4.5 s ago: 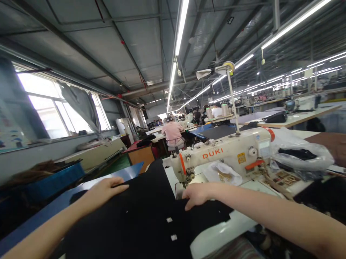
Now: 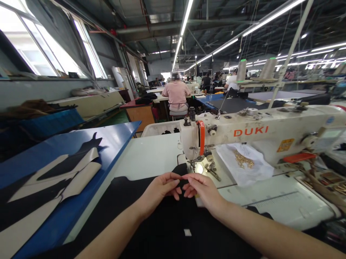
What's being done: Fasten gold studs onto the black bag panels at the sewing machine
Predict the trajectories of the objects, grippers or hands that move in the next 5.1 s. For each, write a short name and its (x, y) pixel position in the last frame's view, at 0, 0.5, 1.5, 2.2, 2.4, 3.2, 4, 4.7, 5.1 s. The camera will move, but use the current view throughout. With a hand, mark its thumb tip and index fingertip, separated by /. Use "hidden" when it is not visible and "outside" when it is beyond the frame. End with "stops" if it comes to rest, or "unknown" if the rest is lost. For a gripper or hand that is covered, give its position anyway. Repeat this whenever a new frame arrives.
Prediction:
small black fabric loop: (182, 181) (187, 179) (186, 179) (186, 180) (187, 182) (188, 178) (191, 183) (190, 181) (188, 182)
small gold ring fitting: hidden hidden (241, 161) (218, 175) (197, 184) (194, 179) (193, 183) (191, 182) (191, 180)
left hand: (182, 180)/(183, 180) (187, 181)/(184, 182) (191, 179)/(186, 182) (191, 181)/(187, 183) (190, 182)/(186, 183) (189, 178)/(188, 180) (190, 183)/(190, 184) (192, 179)/(189, 182) (192, 182)/(191, 181)
right hand: (186, 177)/(181, 179) (185, 178)/(186, 180) (245, 165)/(243, 169) (221, 176)/(222, 176) (199, 187)/(199, 186) (194, 179)/(190, 176) (196, 182)/(194, 179) (190, 181)/(192, 180) (190, 181)/(193, 180)

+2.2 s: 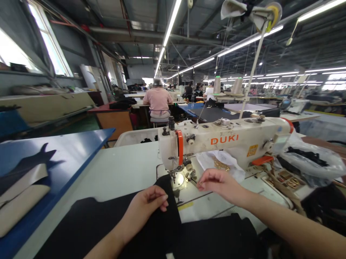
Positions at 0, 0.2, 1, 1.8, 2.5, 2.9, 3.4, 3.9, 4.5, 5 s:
small gold ring fitting: (198, 186) (177, 199) (173, 193) (173, 199) (170, 197) (171, 195) (169, 197) (170, 192) stops
right hand: (201, 187)/(201, 187) (179, 202)/(179, 201) (174, 193)/(170, 190) (175, 197)/(173, 194) (169, 197)/(172, 195) (169, 196)/(173, 194) (169, 212)/(169, 197) (173, 194)/(171, 198) (174, 194)/(173, 198) (173, 195)/(170, 195)

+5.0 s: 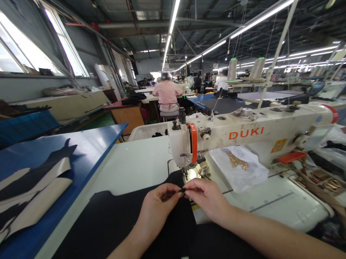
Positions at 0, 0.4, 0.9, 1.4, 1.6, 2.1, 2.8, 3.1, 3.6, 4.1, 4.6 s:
black bag panel: (170, 241) (170, 241) (165, 236) (166, 255) (167, 255) (166, 255) (167, 258) (167, 258) (167, 258) (168, 247) (167, 248)
small gold ring fitting: (182, 190) (182, 191) (177, 196) (176, 191) (175, 191) hidden hidden hidden hidden hidden hidden
left hand: (183, 194)/(182, 192) (183, 194)/(182, 194) (175, 185)/(177, 175) (175, 203)/(175, 179) (176, 203)/(177, 182) (178, 192)/(181, 194) (180, 192)/(183, 193) (180, 191)/(182, 195) (181, 192)/(183, 198) (184, 194)/(184, 197) (186, 192)/(187, 191)
right hand: (186, 193)/(183, 193) (186, 193)/(184, 196) (187, 196)/(185, 199) (182, 191)/(181, 196) (183, 190)/(182, 195) (183, 188)/(183, 194) (189, 193)/(188, 195) (189, 199)/(189, 197) (196, 228)/(188, 225) (192, 232)/(184, 222) (191, 235)/(185, 221)

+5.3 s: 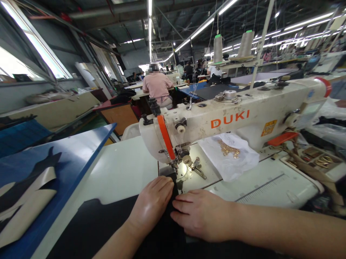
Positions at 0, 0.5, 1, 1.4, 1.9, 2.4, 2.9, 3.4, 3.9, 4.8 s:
black bag panel: (161, 243) (161, 245) (162, 244) (162, 243) (163, 245) (162, 245) (161, 244) (161, 246) (163, 245) (167, 228)
left hand: (173, 189)/(175, 187) (172, 188)/(176, 187) (172, 187)/(176, 186) (172, 187)/(177, 186) (172, 186)/(177, 187) (172, 187)/(176, 188) (172, 186)/(176, 187) (169, 193)/(176, 185) (170, 192)/(176, 185) (173, 184)/(178, 176)
right hand: (180, 232)/(174, 219) (180, 232)/(173, 220) (181, 223)/(176, 198) (181, 221)/(176, 196) (181, 221)/(176, 196) (181, 223)/(177, 205) (180, 222)/(176, 197) (180, 222)/(177, 198) (181, 214)/(177, 208) (184, 200)/(179, 197)

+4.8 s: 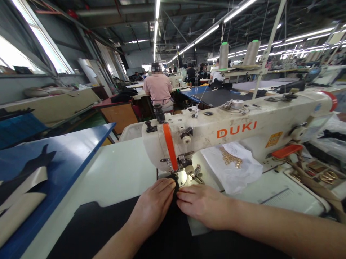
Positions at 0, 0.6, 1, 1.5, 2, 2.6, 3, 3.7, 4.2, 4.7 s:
black bag panel: (165, 243) (164, 234) (165, 233) (164, 230) (161, 243) (161, 237) (164, 228) (162, 230) (156, 242) outside
small black fabric loop: (176, 187) (177, 184) (176, 183) (177, 181) (176, 183) (176, 183) (176, 181) (175, 181) (173, 185) (165, 207)
left hand: (173, 193)/(179, 185) (173, 188)/(179, 181) (173, 187)/(179, 181) (174, 186)/(179, 181) (172, 188)/(177, 180) (174, 188)/(177, 181) (174, 187)/(176, 178) (174, 184)/(176, 177) (169, 189)/(173, 182) (163, 200)/(167, 199)
right hand: (184, 211)/(178, 208) (183, 206)/(180, 204) (183, 206)/(179, 204) (181, 206)/(180, 204) (182, 207)/(179, 202) (181, 205)/(179, 203) (180, 202)/(179, 200) (180, 200)/(179, 198) (179, 206)/(175, 202) (171, 235)/(163, 229)

